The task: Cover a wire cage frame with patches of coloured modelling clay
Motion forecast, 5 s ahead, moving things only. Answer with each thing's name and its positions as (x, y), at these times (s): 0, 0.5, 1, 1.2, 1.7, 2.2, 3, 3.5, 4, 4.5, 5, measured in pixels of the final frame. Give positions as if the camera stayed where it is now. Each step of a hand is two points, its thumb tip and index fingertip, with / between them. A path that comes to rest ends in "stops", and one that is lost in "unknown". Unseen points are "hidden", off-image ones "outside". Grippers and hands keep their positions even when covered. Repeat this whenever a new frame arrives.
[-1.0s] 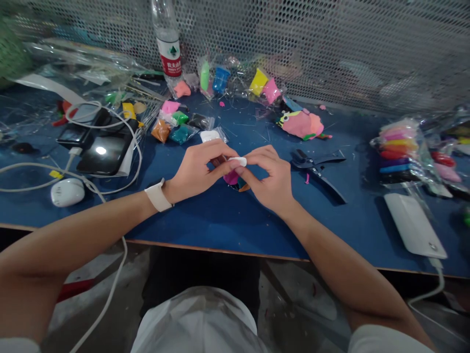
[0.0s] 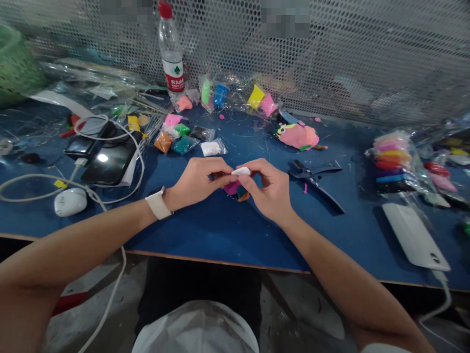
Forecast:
flattened white clay piece: (242, 172) (245, 171) (250, 166) (256, 163) (252, 168) (242, 172) (241, 175) (241, 174) (239, 171) (238, 170) (235, 176)
multicoloured clay-covered wire cage: (236, 190) (236, 190) (232, 193) (229, 194) (224, 165) (227, 166) (228, 173) stops
left hand: (241, 177)/(232, 182) (231, 207)/(245, 175) (231, 213)/(243, 184) (233, 212)/(239, 187) (236, 158)/(230, 166) (240, 167)/(235, 160) (239, 172)/(237, 159) (240, 175)/(233, 159) (245, 176)/(228, 159) (242, 175)/(229, 159) (233, 172)/(238, 145)
right hand: (237, 173)/(235, 174) (243, 166)/(240, 165) (248, 161)/(246, 158) (256, 157)/(251, 154) (245, 166)/(251, 167) (237, 172)/(242, 170) (236, 181)/(251, 175) (244, 173)/(245, 173) (243, 174)/(239, 171) (236, 175)/(239, 171) (237, 178)/(233, 172)

